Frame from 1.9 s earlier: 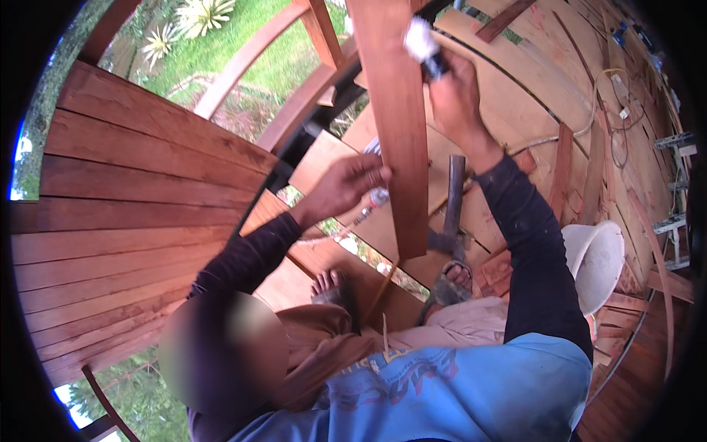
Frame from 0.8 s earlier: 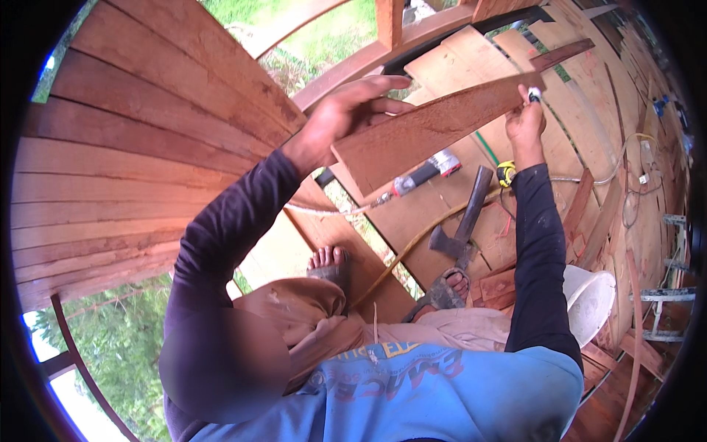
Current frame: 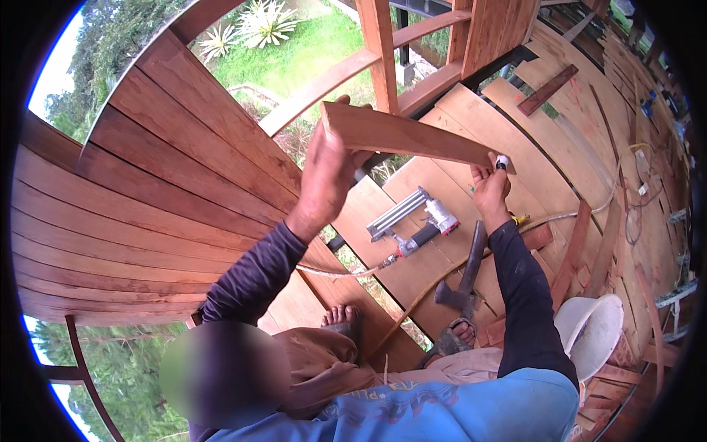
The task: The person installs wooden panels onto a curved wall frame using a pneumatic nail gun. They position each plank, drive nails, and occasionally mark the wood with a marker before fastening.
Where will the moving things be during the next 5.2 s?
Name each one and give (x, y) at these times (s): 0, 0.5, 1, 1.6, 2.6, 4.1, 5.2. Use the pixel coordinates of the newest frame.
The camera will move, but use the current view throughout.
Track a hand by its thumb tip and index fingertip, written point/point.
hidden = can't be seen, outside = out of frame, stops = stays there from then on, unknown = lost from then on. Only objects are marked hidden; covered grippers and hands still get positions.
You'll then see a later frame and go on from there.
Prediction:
short reddish-brown wooden plank: (420, 138) (346, 104) (289, 79) (266, 84) (257, 89) (253, 89) (361, 112)
left hand: (332, 121)/(348, 102) (230, 82)/(249, 74) (181, 36)/(200, 20) (212, 16)/(207, 7) (267, 80)/(259, 68) (265, 86)/(259, 69) (308, 164)/(302, 152)
right hand: (502, 159)/(489, 155) (454, 164)/(439, 151) (382, 175)/(371, 165) (307, 119)/(297, 118) (292, 114)/(285, 114) (296, 106)/(286, 116) (339, 100)/(330, 94)

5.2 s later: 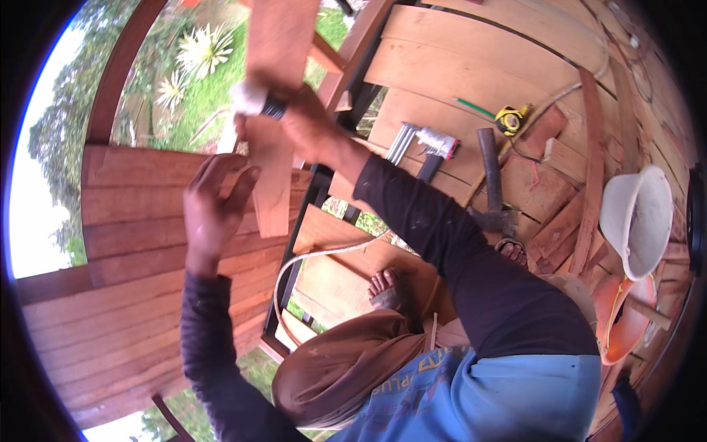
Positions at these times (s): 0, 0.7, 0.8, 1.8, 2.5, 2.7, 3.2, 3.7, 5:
short reddish-brown wooden plank: (274, 94) (204, 138) (203, 138) (212, 140) (210, 136) (212, 136) (197, 130) stops
left hand: (253, 171)/(243, 163) (242, 152)/(240, 122) (239, 151)/(236, 123) (230, 139)/(217, 131) (221, 132)/(210, 119) (217, 135)/(210, 116) (226, 135)/(212, 118) stops
right hand: (242, 98)/(237, 97) (240, 182)/(230, 160) (244, 179)/(234, 143) (382, 157)/(377, 155) stops

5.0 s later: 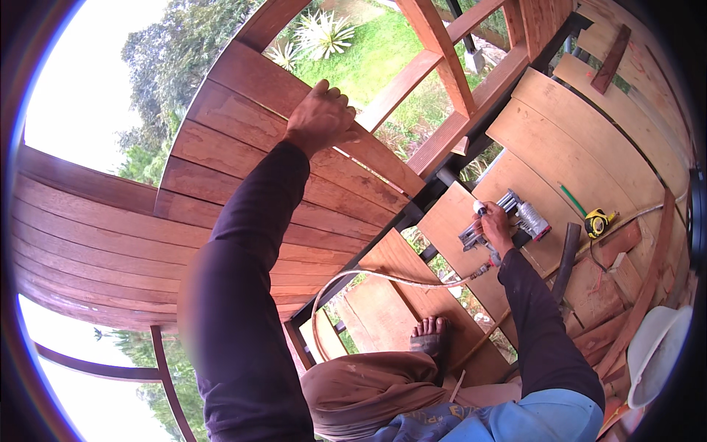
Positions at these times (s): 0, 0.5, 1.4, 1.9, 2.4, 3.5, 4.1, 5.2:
short reddish-brown wooden plank: (329, 117) (328, 118) (326, 118) (328, 118) (331, 128) (353, 125) (409, 199) (422, 271)
left hand: (357, 137)/(343, 118) (356, 136)/(343, 117) (357, 136)/(342, 117) (357, 135)/(342, 116) (354, 133)/(340, 115) (360, 126)/(343, 111) (383, 193)/(355, 191) (403, 311)/(390, 294)
right hand: (481, 211)/(476, 208) (480, 208)/(476, 209) (481, 210)/(476, 209) (483, 213)/(477, 208) (482, 215)/(475, 209) (542, 170)/(540, 167) (546, 189)/(547, 190) (558, 202)/(559, 203)

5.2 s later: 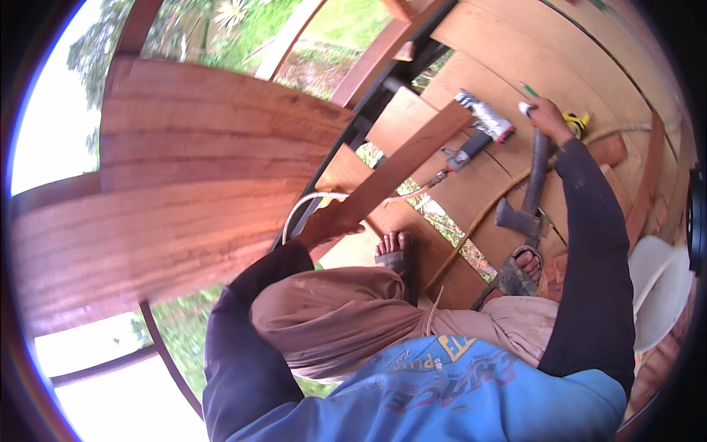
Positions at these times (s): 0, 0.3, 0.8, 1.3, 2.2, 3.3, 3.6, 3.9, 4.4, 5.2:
short reddish-brown wooden plank: (376, 185) (394, 204) (404, 206) (407, 195) (408, 185) (407, 187) (406, 187) (409, 183) (410, 184) (374, 161)
left hand: (360, 230)/(347, 213) (376, 252)/(368, 230) (375, 251)/(378, 239) (373, 247)/(369, 235) (364, 240)/(360, 232) (369, 237)/(365, 226) (369, 237)/(364, 226) (367, 238)/(364, 225) (373, 234)/(367, 226) (353, 200)/(341, 169)

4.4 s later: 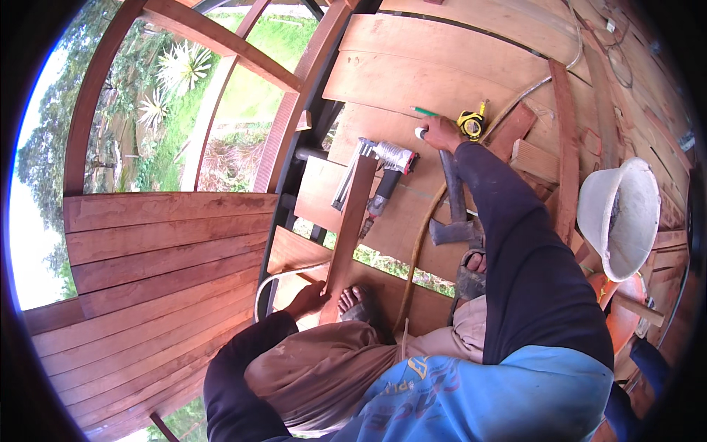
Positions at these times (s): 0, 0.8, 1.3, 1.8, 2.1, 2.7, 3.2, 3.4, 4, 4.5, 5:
short reddish-brown wooden plank: (347, 240) (306, 234) (208, 190) (180, 167) (179, 174) (176, 175) (170, 174) (169, 169) stops
left hand: (331, 296)/(324, 291) (301, 274)/(280, 251) (194, 202)/(203, 171) (180, 186)/(194, 149) (183, 189)/(192, 153) (181, 190)/(187, 157) (187, 186)/(188, 160) (188, 184)/(189, 162) (190, 176)/(191, 164) (190, 181)/(190, 163) (187, 175)/(190, 163)

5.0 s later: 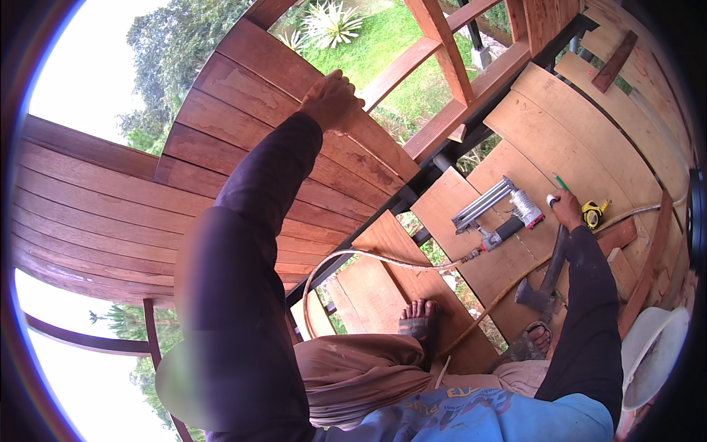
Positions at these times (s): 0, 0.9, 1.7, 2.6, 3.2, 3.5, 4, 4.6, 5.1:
left hand: (345, 117)/(354, 108) (344, 125)/(353, 108) (342, 127)/(352, 108) (337, 131)/(352, 110) (340, 129)/(352, 108) (342, 128)/(353, 109) (340, 128)/(352, 106) (344, 123)/(352, 109) (343, 123)/(350, 110)

